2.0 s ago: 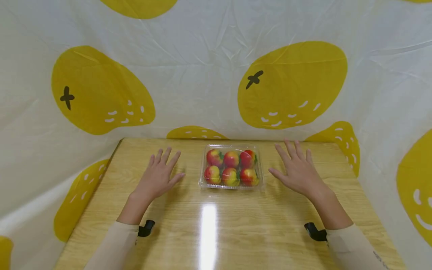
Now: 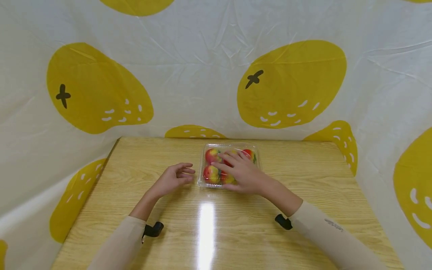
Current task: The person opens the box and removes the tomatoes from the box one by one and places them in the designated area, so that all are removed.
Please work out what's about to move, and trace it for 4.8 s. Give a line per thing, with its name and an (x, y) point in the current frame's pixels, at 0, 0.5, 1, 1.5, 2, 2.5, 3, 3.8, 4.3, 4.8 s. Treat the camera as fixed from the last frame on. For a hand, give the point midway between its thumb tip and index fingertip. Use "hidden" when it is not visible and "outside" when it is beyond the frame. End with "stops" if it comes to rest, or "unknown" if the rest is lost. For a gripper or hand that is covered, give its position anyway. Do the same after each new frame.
left hand: (196, 172) (199, 176) (201, 180) (202, 181) stops
right hand: (221, 176) (214, 184) (210, 189) (208, 188) (207, 187) (207, 187) (206, 185) (207, 183) stops

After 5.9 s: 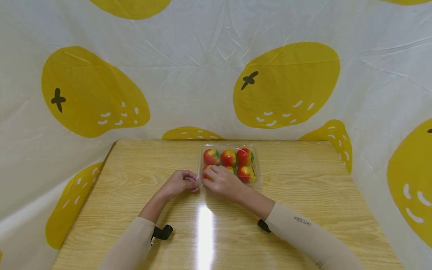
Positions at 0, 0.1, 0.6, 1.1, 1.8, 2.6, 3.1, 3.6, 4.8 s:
left hand: (201, 183) (201, 183) (199, 180) (195, 173) (203, 164) (225, 168) (240, 174) (252, 180) (263, 186)
right hand: (206, 181) (207, 181) (215, 179) (227, 173) (256, 166) (270, 166) (269, 173) (268, 181) (265, 187)

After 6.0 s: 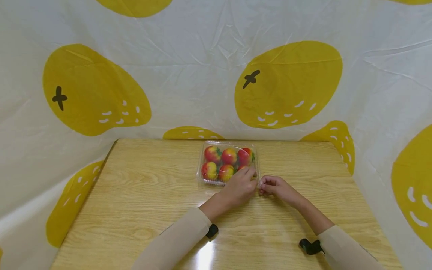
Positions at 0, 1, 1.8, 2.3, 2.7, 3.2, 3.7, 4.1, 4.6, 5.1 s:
clear plastic clamshell box: (228, 164) (228, 162) (228, 162) (229, 163) (229, 163) (229, 162) (229, 161) (229, 159) (229, 158) (229, 155)
left hand: (259, 183) (259, 181) (260, 181) (260, 182) (260, 182) (260, 178) (260, 174) (254, 161) (245, 148) (236, 141)
right hand: (265, 188) (264, 188) (264, 186) (265, 187) (265, 187) (266, 186) (266, 185) (266, 184) (267, 178) (271, 170)

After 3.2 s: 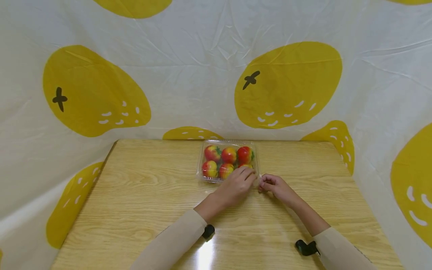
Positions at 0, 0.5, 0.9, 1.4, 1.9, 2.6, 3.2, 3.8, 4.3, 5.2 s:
clear plastic clamshell box: (228, 162) (229, 161) (229, 159) (229, 158) (229, 155) stops
left hand: (259, 177) (259, 174) (253, 160) (244, 148) (235, 141) (218, 145) (206, 153) (202, 161) (204, 165) (204, 168)
right hand: (265, 186) (265, 185) (265, 184) (266, 178) (270, 170) (272, 161) (264, 160) (257, 162) (254, 165) (250, 175)

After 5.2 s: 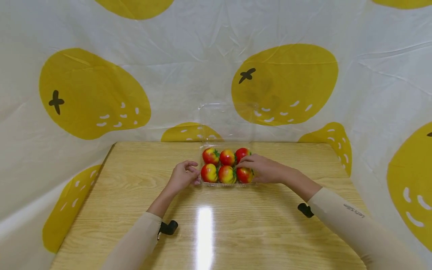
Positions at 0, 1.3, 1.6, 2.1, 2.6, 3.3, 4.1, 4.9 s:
red and yellow tomato: (244, 174) (244, 175) (244, 175) (244, 174) (246, 173) (248, 170) (259, 163) (268, 152)
right hand: (249, 176) (246, 176) (247, 176) (247, 176) (248, 174) (250, 171) (258, 163) (270, 152)

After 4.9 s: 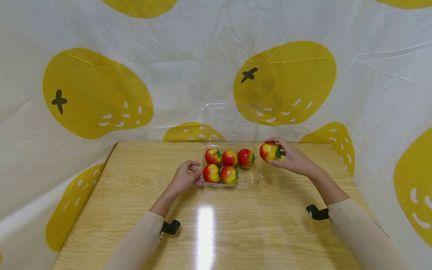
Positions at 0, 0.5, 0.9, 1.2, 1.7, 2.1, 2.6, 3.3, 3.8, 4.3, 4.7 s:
red and yellow tomato: (270, 151) (276, 146) (279, 144) (280, 142) (278, 145) (277, 148) (274, 148) stops
right hand: (272, 152) (279, 146) (281, 143) (282, 141) (282, 143) (281, 146) stops

